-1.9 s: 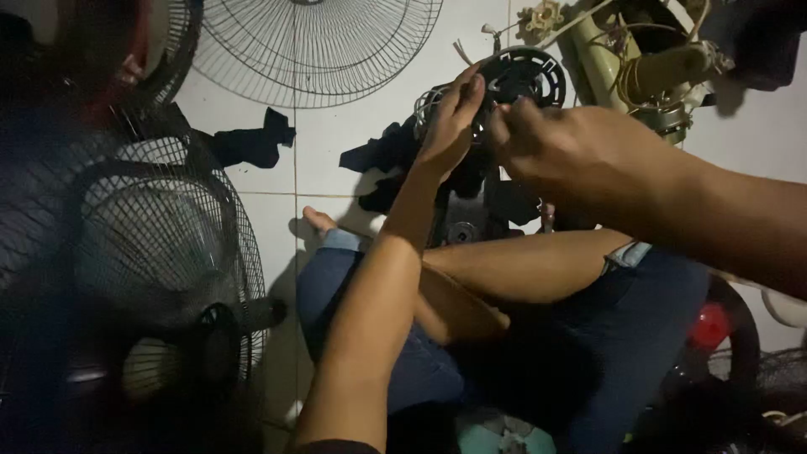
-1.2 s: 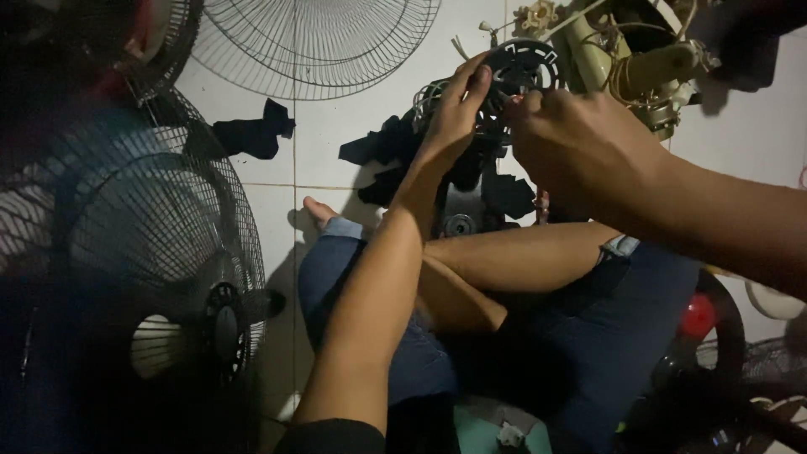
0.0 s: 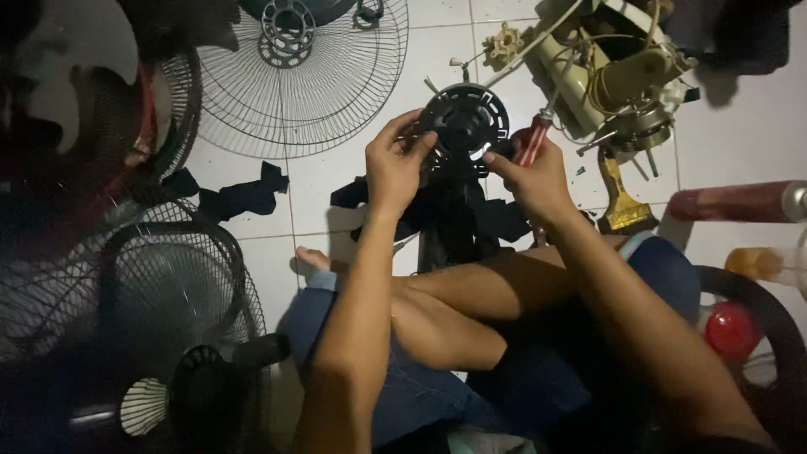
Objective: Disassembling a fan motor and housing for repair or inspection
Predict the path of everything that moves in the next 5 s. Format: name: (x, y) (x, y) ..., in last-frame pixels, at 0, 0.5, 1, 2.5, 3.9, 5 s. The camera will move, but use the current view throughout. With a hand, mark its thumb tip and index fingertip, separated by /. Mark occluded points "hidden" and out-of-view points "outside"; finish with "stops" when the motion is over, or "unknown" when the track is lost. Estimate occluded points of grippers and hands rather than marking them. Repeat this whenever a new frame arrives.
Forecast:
left hand: (435, 134)/(421, 112) (440, 132)/(428, 116) (424, 132)/(415, 117) (413, 124)/(413, 140) (466, 158)/(454, 143) (434, 137)/(422, 125)
right hand: (487, 155)/(514, 153) (489, 152)/(514, 150) (487, 154)/(517, 153) (487, 141)/(499, 150) (484, 148)/(498, 149) (493, 153)/(516, 151)

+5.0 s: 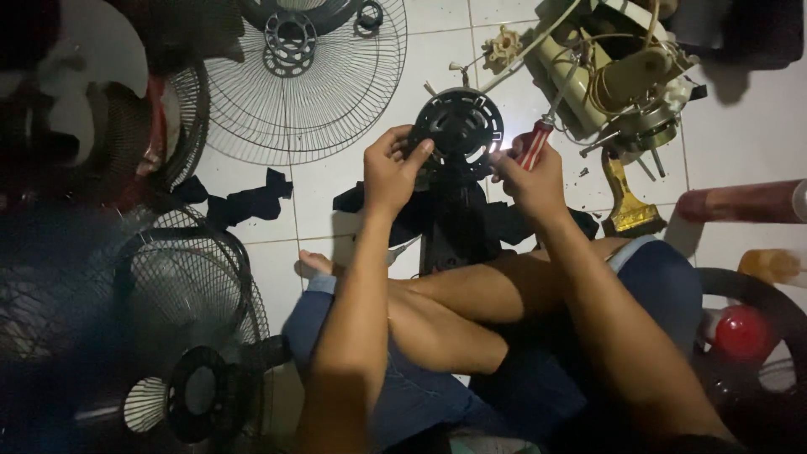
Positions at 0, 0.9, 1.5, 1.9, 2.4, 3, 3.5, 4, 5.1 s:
red-handled screwdriver: (540, 136) (586, 158) (572, 158) (564, 155) (522, 168) (511, 158) stops
round wire fan grille: (290, 44) (287, 39) (285, 33) outside outside outside (295, 11) (274, 4) (281, 64)
black plastic lock ring: (369, 16) (369, 16) (369, 14) outside outside outside (491, 31) outside (568, 191)
left hand: (430, 142)/(419, 129) (272, 131)/(270, 141) (246, 136)/(256, 126) (217, 140)/(225, 127) (212, 153)/(223, 136) (230, 183)/(235, 158) (232, 229)/(227, 189) (219, 203)/(204, 178) (199, 120)/(220, 121)
right hand: (488, 156)/(511, 154) (546, 175)/(557, 176) (544, 177)/(561, 178) (545, 179)/(561, 180) (520, 183)/(538, 177) (530, 117)/(551, 112) (469, 42)/outside (553, 3)/outside (574, 175)/(572, 163)

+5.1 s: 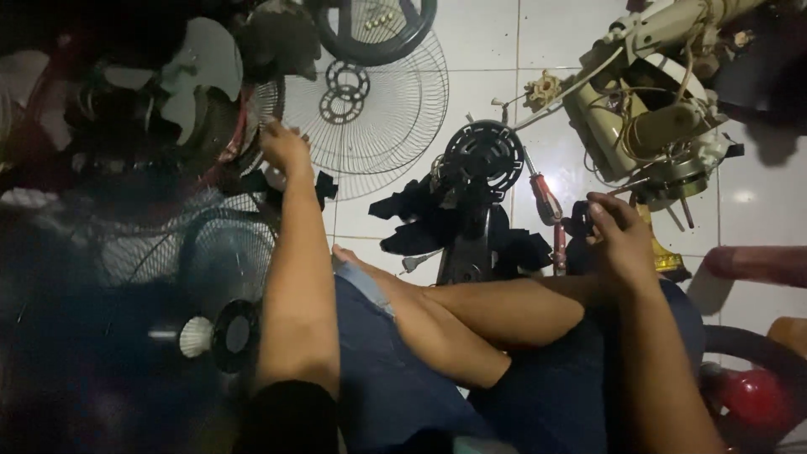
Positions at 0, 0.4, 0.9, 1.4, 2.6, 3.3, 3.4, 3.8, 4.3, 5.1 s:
round wire fan grille: (347, 83) (358, 96) (370, 100) stops
black plastic lock ring: (584, 221) (580, 221) (577, 223) (595, 225) (525, 209) (523, 217) (523, 216) (529, 212) (519, 211) (529, 207)
black cloth rag: (318, 188) (318, 188) (318, 188) (326, 211) (501, 216) (503, 217) (503, 219) (501, 216) (506, 223) (514, 218)
left hand: (274, 121)/(290, 124) (286, 146)/(297, 149) (290, 156)/(303, 156) (317, 214)/(311, 218) (499, 218)/(506, 196) (504, 218)/(510, 209) (511, 231)/(513, 209) (487, 211)/(502, 213) (500, 206)/(513, 208) (504, 198)/(499, 221)
right hand: (591, 207)/(592, 197) (587, 208)/(589, 197) (582, 211)/(584, 200) (593, 217)/(585, 202) (529, 202)/(536, 193) (531, 207)/(534, 197) (534, 206)/(535, 198) (543, 200)/(535, 195) (524, 208)/(530, 193) (544, 196)/(537, 190)

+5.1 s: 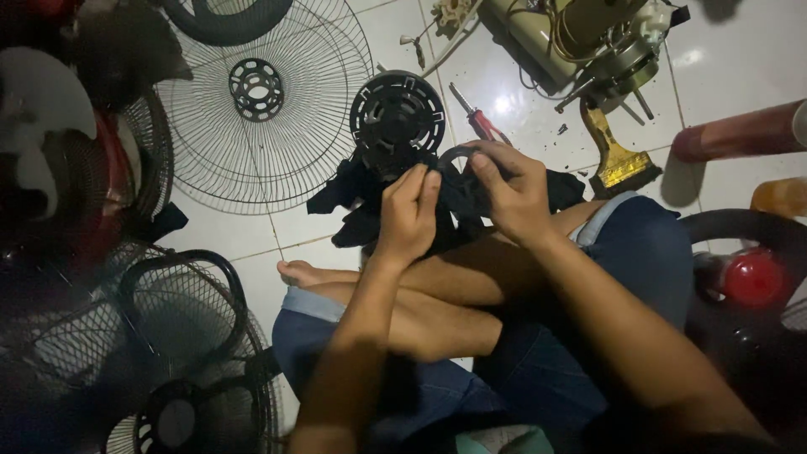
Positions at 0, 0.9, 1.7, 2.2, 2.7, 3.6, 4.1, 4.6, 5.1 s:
black plastic lock ring: (462, 172) (448, 180) (452, 180) (454, 176) (462, 165) (461, 180) (456, 176) (452, 165) (447, 182)
black cloth rag: (448, 192) (435, 178) (442, 175) (438, 175) (441, 176) (441, 184) (438, 180) (433, 172) (431, 182)
left hand: (431, 170)/(435, 196) (423, 168)/(421, 153) (430, 187)/(446, 173) (421, 165)/(440, 172) (429, 178)/(443, 160) (431, 198)/(427, 174) (426, 174)/(436, 178) (431, 170)/(439, 178) (439, 185)/(429, 178)
right hand: (475, 154)/(465, 149) (443, 199)/(448, 155) (452, 194)/(453, 158) (458, 187)/(458, 151) (474, 167)/(468, 132) (469, 184)/(463, 158) (468, 178)/(458, 149) (448, 189)/(456, 132) (450, 196)/(449, 160)

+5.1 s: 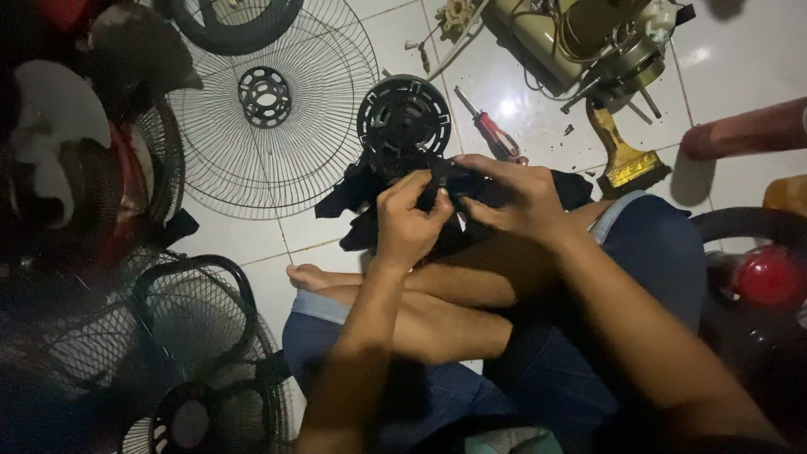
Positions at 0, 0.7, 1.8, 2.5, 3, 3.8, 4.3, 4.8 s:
black plastic lock ring: (454, 184) (465, 166) (460, 185) (458, 195) (451, 204) (470, 186) (462, 189) (434, 195)
black cloth rag: (439, 184) (442, 161) (447, 190) (453, 181) (447, 183) (444, 198) (447, 183) (423, 185)
left hand: (446, 187)/(437, 180) (417, 185)/(443, 168) (427, 189)/(449, 177) (445, 185)/(448, 202) (439, 201)/(435, 211) (433, 213)/(451, 199) (450, 191)/(458, 203) (413, 159)/(424, 163)
right hand: (458, 198)/(456, 162) (468, 194)/(464, 148) (470, 196)/(450, 157) (474, 200)/(448, 166) (444, 230)/(437, 177) (456, 222)/(460, 156) (449, 220)/(454, 156) (461, 189)/(468, 186)

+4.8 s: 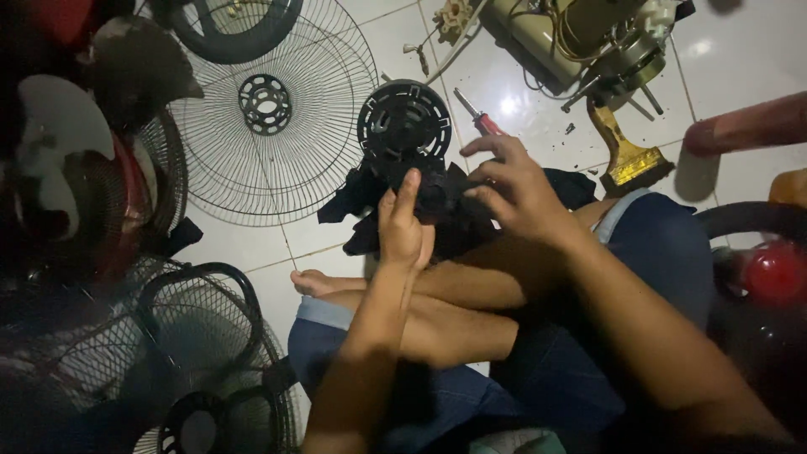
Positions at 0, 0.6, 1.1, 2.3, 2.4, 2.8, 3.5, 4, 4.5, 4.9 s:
black plastic lock ring: (436, 198) (457, 191) (458, 213) (460, 208) (458, 208) (451, 215) (447, 209) (456, 200) (454, 178) (459, 189)
black cloth rag: (425, 188) (432, 185) (439, 193) (443, 189) (442, 189) (442, 191) (439, 193) (437, 190) (436, 184) (446, 180)
left hand: (415, 162)/(425, 167) (453, 178)/(433, 216) (446, 186)/(436, 216) (451, 184)/(438, 212) (450, 181)/(439, 209) (438, 169)/(443, 203) (417, 172)/(430, 198) (422, 174)/(425, 206) (421, 170)/(445, 191) (441, 195)/(452, 196)
right hand: (463, 191)/(470, 188) (466, 195)/(475, 168) (462, 207)/(461, 198) (465, 210)/(461, 203) (464, 207)/(466, 200) (476, 188)/(470, 189) (461, 226)/(454, 221) (476, 192)/(470, 180) (449, 200)/(459, 155) (453, 205)/(459, 166)

